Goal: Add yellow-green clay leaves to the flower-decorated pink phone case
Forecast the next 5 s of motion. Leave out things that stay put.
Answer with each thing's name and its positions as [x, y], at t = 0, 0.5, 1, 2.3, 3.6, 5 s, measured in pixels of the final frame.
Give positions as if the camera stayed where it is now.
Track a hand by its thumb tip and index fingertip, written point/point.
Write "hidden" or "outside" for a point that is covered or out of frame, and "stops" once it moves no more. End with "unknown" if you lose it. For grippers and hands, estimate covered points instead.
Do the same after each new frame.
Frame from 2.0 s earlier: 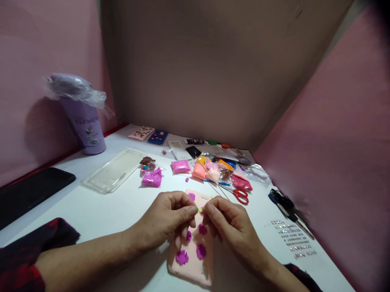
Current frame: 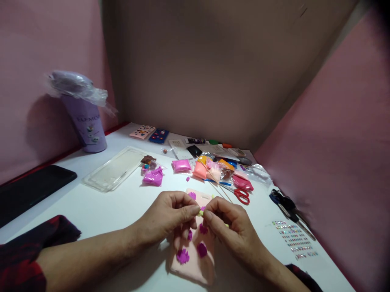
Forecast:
left hand: [206, 209]/[199, 215] [201, 208]/[195, 213] [203, 209]/[197, 215] [201, 207]/[197, 219] [204, 208]/[197, 216] [200, 200]/[198, 219]

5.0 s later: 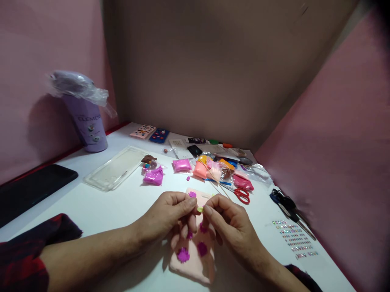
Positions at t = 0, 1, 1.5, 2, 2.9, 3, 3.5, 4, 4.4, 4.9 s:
left hand: [200, 200]/[198, 218] [204, 210]/[197, 211] [202, 214]/[198, 214] [203, 207]/[197, 215] stops
right hand: [205, 207]/[207, 219] [204, 205]/[206, 219] [203, 206]/[207, 219] [203, 205]/[206, 220] [205, 214]/[203, 222] stops

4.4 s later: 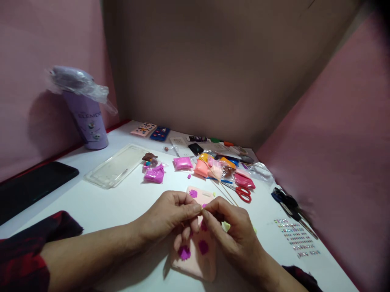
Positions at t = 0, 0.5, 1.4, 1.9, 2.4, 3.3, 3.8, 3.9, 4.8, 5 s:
right hand: [206, 213]/[206, 224] [206, 212]/[206, 222] [207, 219]/[201, 221] [209, 224]/[202, 220] [211, 224]/[204, 226] [206, 213]/[204, 219] [207, 209]/[208, 221] stops

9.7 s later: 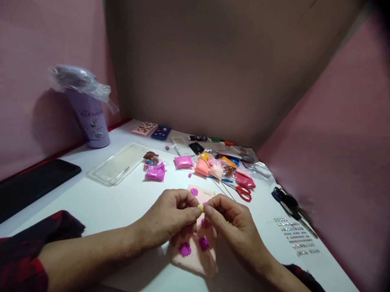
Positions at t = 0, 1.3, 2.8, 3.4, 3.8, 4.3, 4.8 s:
left hand: [207, 210]/[199, 214] [211, 207]/[199, 214] [205, 203]/[198, 211] [205, 203]/[198, 210] [206, 206]/[199, 211] [205, 203]/[198, 210] [206, 202]/[199, 210]

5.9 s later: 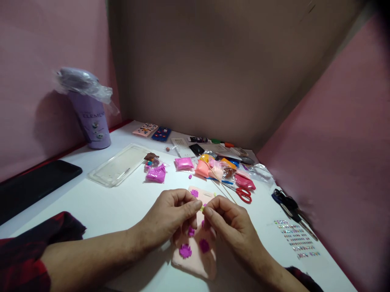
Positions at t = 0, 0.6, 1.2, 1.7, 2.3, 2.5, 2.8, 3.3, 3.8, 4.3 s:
small yellow-green clay piece: [203, 208] [206, 205] [204, 194] [204, 195] [203, 198] [202, 199] [202, 199] [202, 197] stops
left hand: [204, 202]/[197, 214] [199, 192]/[193, 205] [192, 196]/[193, 203] [192, 195]/[196, 201] [194, 195]/[197, 200] [193, 194]/[197, 199] [192, 193]/[196, 199] [192, 196]/[197, 199] [195, 201]/[196, 208] [195, 201]/[198, 206]
right hand: [205, 208]/[208, 222] [210, 203]/[212, 215] [210, 192]/[211, 197] [207, 195]/[211, 197] [204, 197]/[208, 200] [206, 197]/[207, 200] [205, 195]/[206, 199] [208, 196]/[207, 198] [209, 192]/[207, 197] [212, 196]/[209, 198]

